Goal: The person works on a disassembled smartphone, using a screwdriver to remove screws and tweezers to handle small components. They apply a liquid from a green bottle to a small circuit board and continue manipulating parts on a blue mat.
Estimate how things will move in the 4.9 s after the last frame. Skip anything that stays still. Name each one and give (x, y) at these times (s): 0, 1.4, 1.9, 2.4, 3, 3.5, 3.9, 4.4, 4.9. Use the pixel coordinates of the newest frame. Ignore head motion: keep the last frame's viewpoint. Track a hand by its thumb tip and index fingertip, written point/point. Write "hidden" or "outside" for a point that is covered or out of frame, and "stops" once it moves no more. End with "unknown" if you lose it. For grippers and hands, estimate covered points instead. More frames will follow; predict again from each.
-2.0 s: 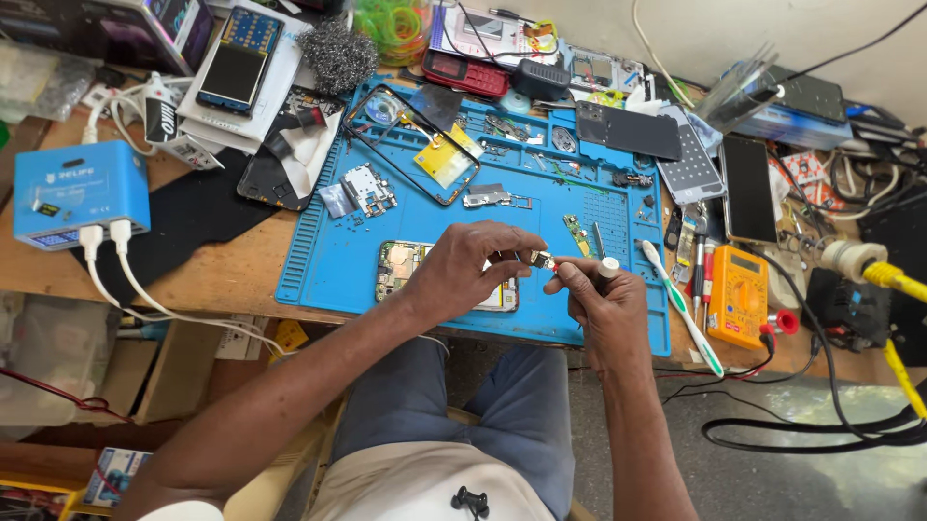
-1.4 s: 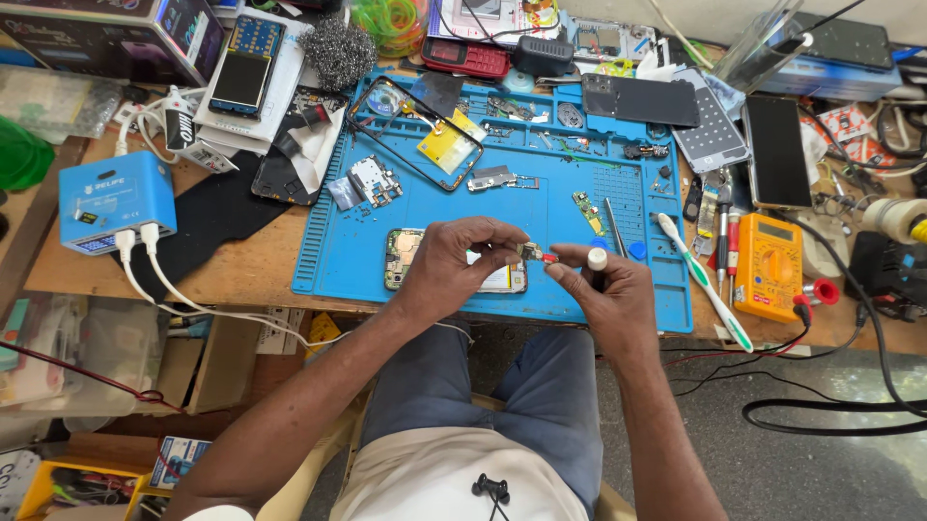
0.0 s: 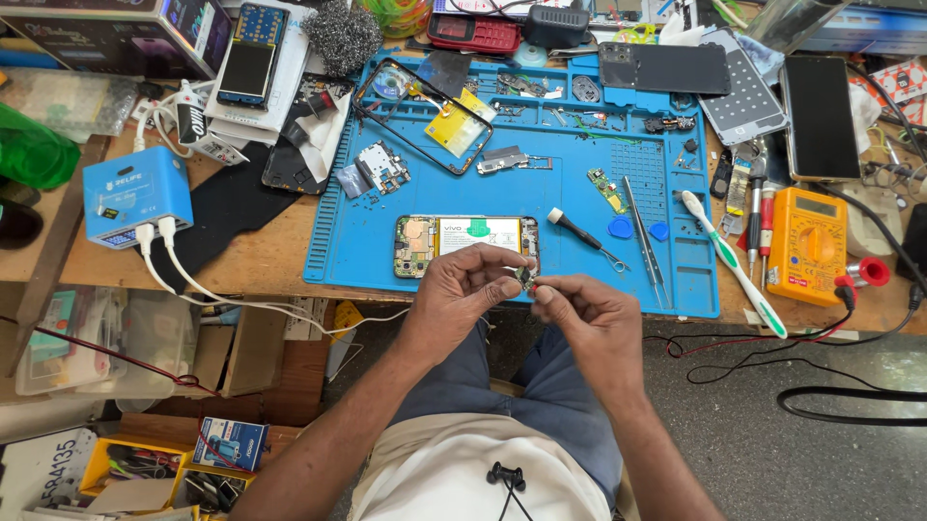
small circuit board: (526, 278) (538, 285) (546, 285) (550, 290) (545, 275) (546, 260) stops
long metal tweezers: (642, 237) (642, 237) (642, 237) (642, 237) (642, 237) (719, 240) (681, 314) (660, 307) (652, 308)
tiny red rubber cap: (533, 288) hidden hidden hidden (555, 284) (564, 273) stops
left hand: (517, 286)/(522, 262) (528, 294)/(536, 273) (539, 293)/(545, 276) (541, 298)/(553, 276) (540, 289)/(545, 264) (532, 262)/(545, 245) stops
right hand: (541, 294)/(539, 279) (550, 293)/(549, 279) (556, 290)/(553, 276) (562, 295)/(556, 278) (613, 270)/(612, 252) (713, 238)/(734, 198) (609, 293)/(630, 279) (596, 284)/(609, 266) (596, 285)/(612, 270)

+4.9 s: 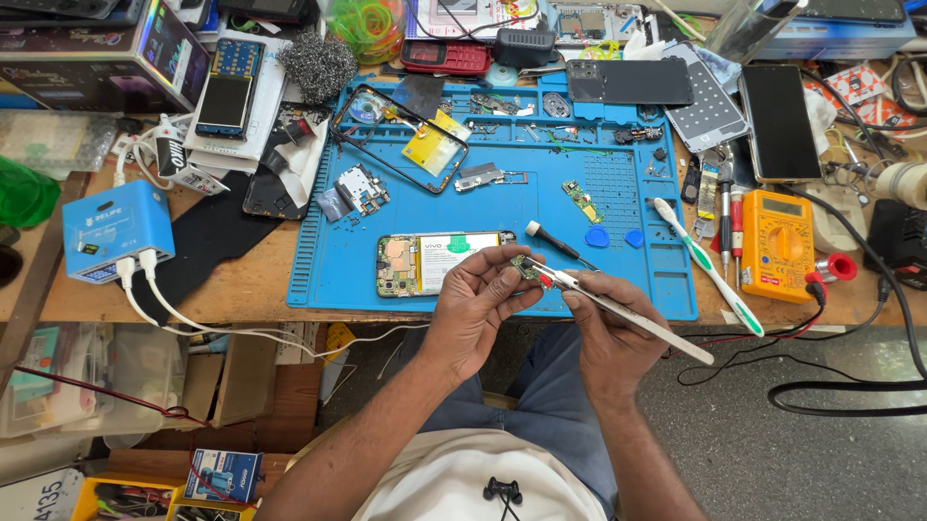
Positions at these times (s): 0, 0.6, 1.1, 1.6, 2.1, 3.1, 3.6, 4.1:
small circuit board: (527, 268) (542, 276) (515, 270) (502, 281) (501, 279) (503, 289) stops
long metal tweezers: (626, 313) (645, 305) (650, 288) (654, 344) (624, 345) (612, 336) (613, 355) (610, 363)
tiny red rubber cap: (546, 281) (555, 286) (528, 276) (513, 292) (513, 287) (514, 292) stops
tiny black square cover: hidden (545, 260) (554, 277) stops
left hand: (516, 270)/(526, 252) (526, 274)/(530, 265) (505, 269)/(504, 263) (470, 250)/(502, 249) (491, 261)/(508, 240) (498, 270)/(515, 248) (498, 271)/(516, 251) (497, 273)/(514, 256)
right hand: (574, 293)/(588, 278) (599, 280)/(604, 279) (599, 278)/(605, 271) (605, 319)/(613, 301) (578, 321)/(579, 309) (575, 324)/(573, 310) (573, 338)/(574, 323) (569, 340)/(570, 327)

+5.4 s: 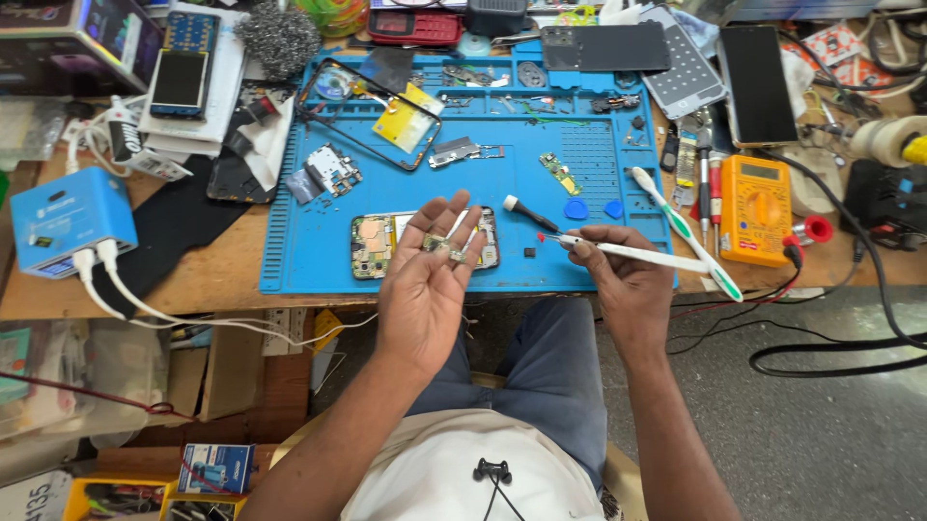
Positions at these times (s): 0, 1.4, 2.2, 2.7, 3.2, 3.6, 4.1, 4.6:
small circuit board: (443, 247) (425, 236) hidden hidden (592, 387) (615, 384) (623, 391) (607, 375)
long metal tweezers: (630, 252) (595, 194) stops
green spray bottle: outside outside (255, 312) (488, 408) (673, 470) (663, 481) (665, 471) (627, 489)
tiny red rubber cap: (540, 237) hidden (559, 262) stops
left hand: (445, 243)/(441, 204) (398, 229)/(412, 211) unknown
right hand: (580, 244)/(584, 230) (542, 260)/(541, 236) (564, 272)/(569, 253) (513, 478)/(527, 340) (684, 461)/(734, 377) (623, 455)/(659, 396) (621, 438)/(640, 379) (642, 468)/(652, 398)

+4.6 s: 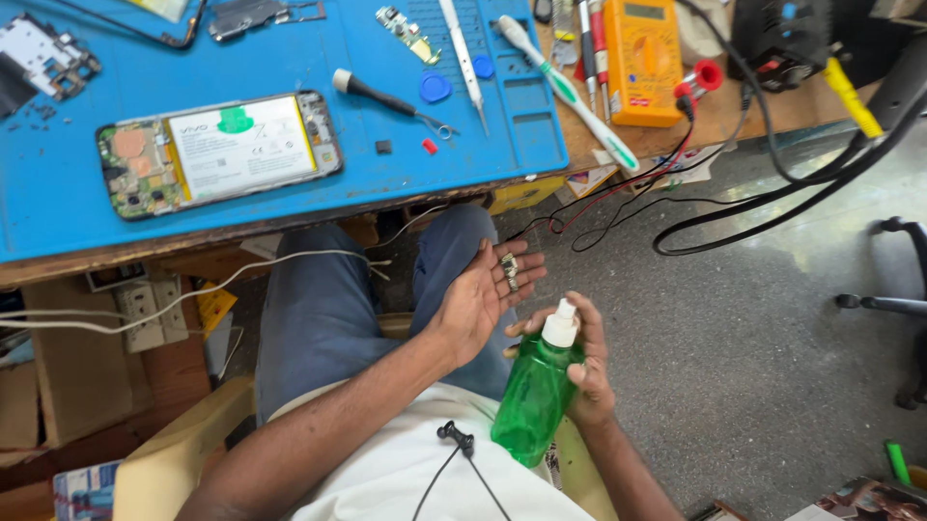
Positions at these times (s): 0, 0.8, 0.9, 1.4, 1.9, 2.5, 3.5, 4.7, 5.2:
small circuit board: (510, 271) (493, 270) (491, 270) (495, 281) (500, 293) (504, 289) (499, 277) (552, 275) (551, 273)
green spray bottle: (537, 391) (516, 382) (518, 375) (528, 369) (535, 375) (540, 369) (538, 372) (574, 353) (566, 365)
left hand: (485, 240)/(526, 247) (455, 236)/(510, 241) (453, 238)/(509, 243) (469, 245)/(518, 263) (472, 249)/(521, 268) (476, 248)/(527, 267) (501, 261)/(511, 250) (569, 251)/(582, 259) (561, 247)/(577, 255)
right hand: (555, 363)/(558, 283) (527, 364)/(548, 311) (511, 360)/(538, 306) (498, 323)/(504, 278) (506, 315)/(510, 274) (517, 308)/(517, 271) (536, 312)/(538, 272) (569, 318)/(574, 277) (557, 317)/(558, 279)

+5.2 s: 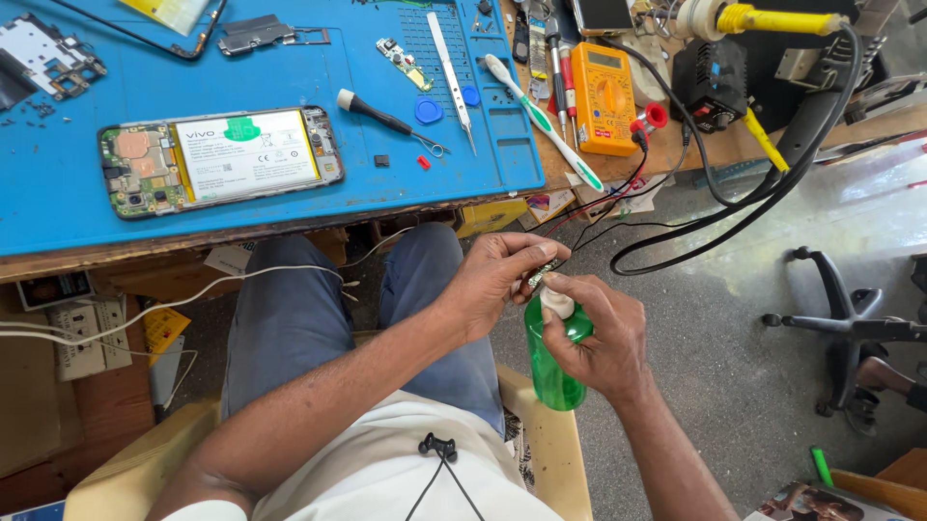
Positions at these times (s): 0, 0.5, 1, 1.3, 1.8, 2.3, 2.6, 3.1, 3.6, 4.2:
small circuit board: (540, 274) (534, 273) (531, 272) (531, 275) (525, 273) (485, 244) (384, 273) (197, 327) outside (377, 100)
green spray bottle: (559, 352) (550, 353) (551, 347) (557, 351) (556, 354) (559, 285) outside hidden hidden hidden
white and green toothbrush: (542, 122) (542, 122) (542, 122) (542, 122) (542, 122) (542, 122) (542, 122) (542, 122) (542, 122) (544, 93)
left hand: (550, 249)/(562, 258) (543, 248)/(556, 256) (540, 246)/(554, 253) (535, 245)/(550, 255) (516, 240)/(539, 258) (494, 248)/(500, 238) (383, 228)/(399, 229) outside outside (296, 74)/(368, 68)
right hand: (548, 310)/(552, 274) (545, 312)/(547, 273) (546, 304)/(550, 268) (547, 296)/(552, 261) (541, 296)/(542, 258) (596, 229)/(619, 185) outside unknown

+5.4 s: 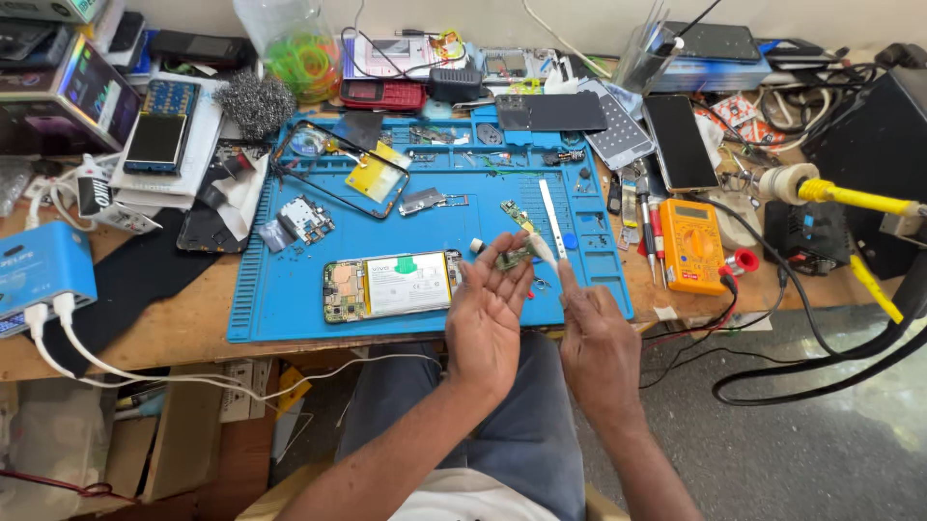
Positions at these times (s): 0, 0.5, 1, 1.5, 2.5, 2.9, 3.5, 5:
small circuit board: (514, 258) (507, 265) (514, 276) (513, 293) (510, 296) (509, 297) (517, 289) (547, 278)
white and green toothbrush: (565, 278) (541, 302) (562, 296) (553, 331) (549, 320) (568, 311) (559, 317) (574, 314)
left hand: (458, 260)/(504, 235) (462, 258)/(501, 239) (492, 264)/(511, 250) (469, 253)/(537, 241) (446, 249)/(525, 250) (465, 258)/(506, 237) (505, 287)/(524, 268) (546, 289)/(543, 285)
right hand: (559, 310)/(553, 263) (551, 319)/(528, 277) (529, 293)/(540, 281) (559, 348)/(534, 308) (543, 340)/(519, 298) (529, 308)/(540, 295) (559, 330)/(547, 283) (585, 343)/(580, 291)

